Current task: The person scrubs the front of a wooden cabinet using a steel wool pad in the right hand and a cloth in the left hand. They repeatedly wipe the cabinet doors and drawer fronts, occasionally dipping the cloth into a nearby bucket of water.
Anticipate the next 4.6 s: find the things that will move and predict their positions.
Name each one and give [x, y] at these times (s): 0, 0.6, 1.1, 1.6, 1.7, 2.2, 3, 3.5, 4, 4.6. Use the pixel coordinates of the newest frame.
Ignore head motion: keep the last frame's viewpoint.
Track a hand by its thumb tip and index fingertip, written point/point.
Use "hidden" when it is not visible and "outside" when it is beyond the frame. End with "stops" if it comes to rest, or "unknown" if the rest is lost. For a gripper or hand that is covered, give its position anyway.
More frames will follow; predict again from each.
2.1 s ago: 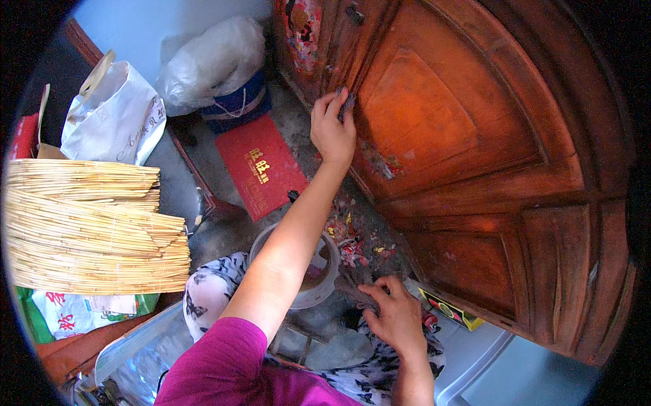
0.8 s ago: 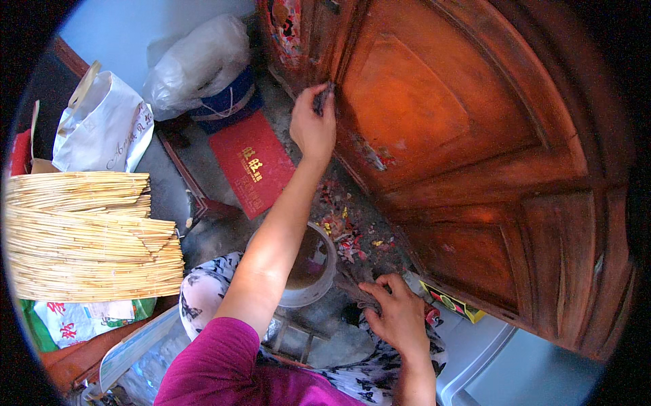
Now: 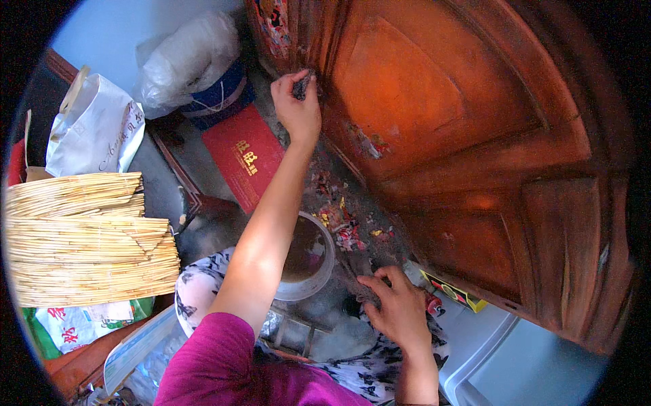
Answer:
steel wool pad: [303, 86] [345, 167] [327, 182] [315, 186] [315, 184] [314, 190] [303, 185] [311, 188] [311, 184] [320, 187]
gray cleaning cloth: [361, 281] [367, 285] [479, 213] [398, 158] [389, 176] [416, 90] [395, 162] outside [480, 93] outside
left hand: [314, 77]/[303, 74] [350, 169]/[343, 162] [319, 170]/[321, 161] [301, 170]/[308, 164] [302, 168]/[307, 163] [299, 176]/[306, 173] [287, 172]/[296, 169] [298, 176]/[302, 172] [296, 171]/[303, 168] [308, 174]/[314, 168]
right hand: [369, 307]/[364, 281] [373, 303]/[369, 275] [480, 230]/[535, 219] [390, 173]/[375, 146] [374, 188]/[363, 173] [430, 71]/[412, 47] [413, 182]/[404, 166] outside [528, 100]/[508, 53] outside

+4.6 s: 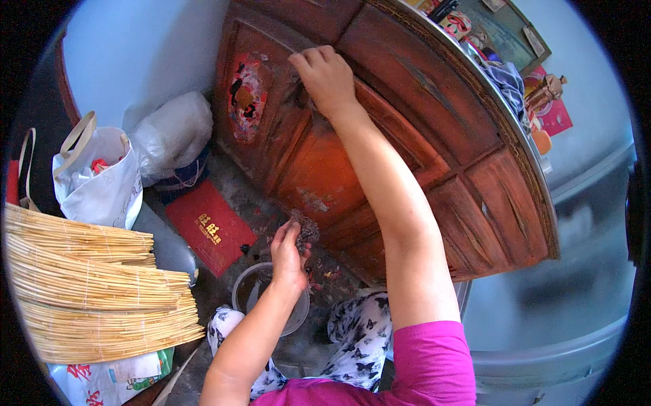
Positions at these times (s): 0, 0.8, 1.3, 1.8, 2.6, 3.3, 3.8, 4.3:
gray cleaning cloth: [305, 86] [383, 147] [341, 125] [384, 218] [364, 116] [409, 156] [312, 61] [345, 90]
right hand: [308, 69]/[296, 58] [399, 138]/[383, 118] [362, 118]/[353, 102] [404, 212]/[407, 176] [328, 91]/[318, 73] [426, 155]/[414, 128] [326, 64]/[311, 49] [362, 95]/[341, 80]

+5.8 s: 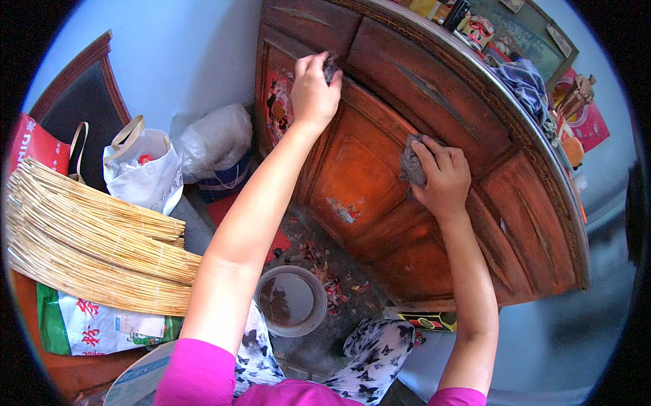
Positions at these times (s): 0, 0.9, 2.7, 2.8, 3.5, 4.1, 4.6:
steel wool pad: [330, 67] [343, 80] [347, 89] [346, 84] [342, 77] [340, 73] [345, 81]
left hand: [339, 71]/[326, 54] [342, 94]/[344, 82] [343, 99]/[347, 82] [339, 98]/[346, 82] [334, 91]/[345, 76] [335, 85]/[341, 72] [343, 93]/[355, 79]
right hand: [419, 174]/[415, 143] [412, 166]/[412, 139] stops

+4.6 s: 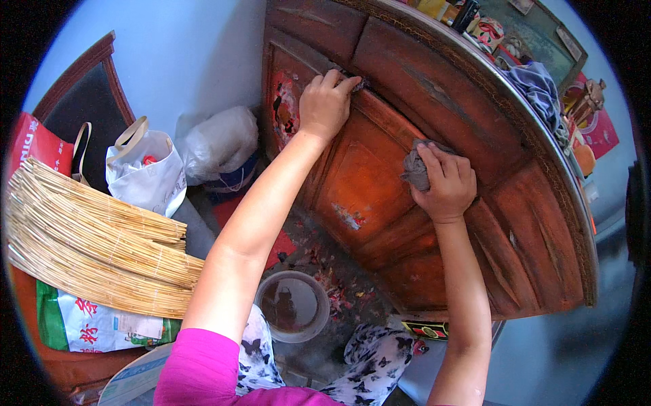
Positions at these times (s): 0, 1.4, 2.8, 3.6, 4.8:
steel wool pad: [353, 83] [334, 102] [337, 116] [341, 94] [334, 108]
left hand: [351, 96]/[363, 82] [330, 108]/[334, 93] [336, 121]/[335, 109] [338, 109]/[339, 93] [329, 114]/[332, 99]

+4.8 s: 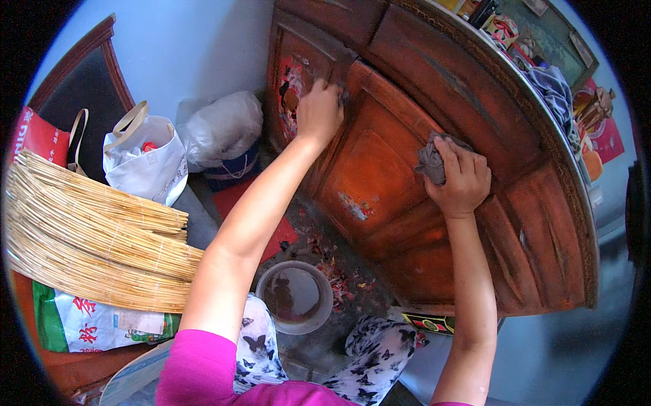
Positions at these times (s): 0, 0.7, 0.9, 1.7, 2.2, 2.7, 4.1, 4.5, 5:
steel wool pad: [340, 94] [360, 64] [350, 90] [309, 42] [318, 39] [348, 53] [352, 57] [358, 74] [352, 61]
left hand: [335, 101]/[339, 85] [352, 79]/[358, 64] [341, 94]/[343, 79] [304, 56]/[311, 36] [319, 56]/[319, 36] [353, 64]/[344, 53] [350, 62]/[350, 56] [355, 73]/[352, 66] [356, 66]/[353, 60]

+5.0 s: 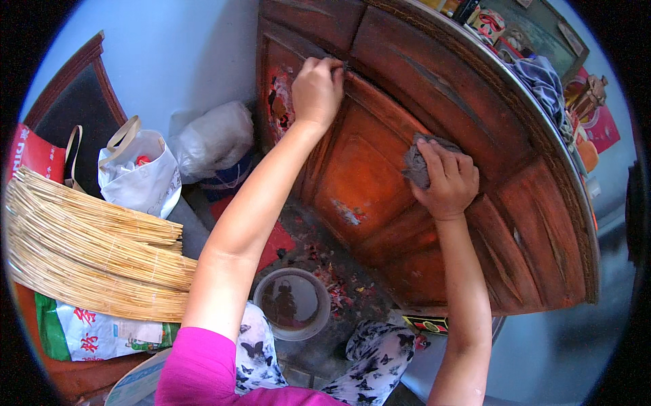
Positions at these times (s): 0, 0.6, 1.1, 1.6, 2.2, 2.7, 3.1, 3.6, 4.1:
steel wool pad: [340, 67] [358, 79] [341, 78] [359, 88] [381, 105] [399, 121] [380, 109] [357, 97] [332, 88]
left hand: [344, 71]/[341, 65] [360, 84]/[363, 79] [347, 88]/[344, 82] [367, 97]/[365, 92] [401, 138]/[403, 133] [387, 118]/[387, 115] [384, 113]/[384, 108] [359, 96]/[354, 95] [336, 87]/[333, 88]
right hand: [421, 166]/[421, 140] [416, 166]/[419, 138] [416, 167]/[419, 140] [417, 167]/[419, 141] [421, 164]/[433, 146] [419, 165]/[430, 146] [416, 166]/[435, 150] [415, 168]/[429, 148] [414, 166]/[426, 147]

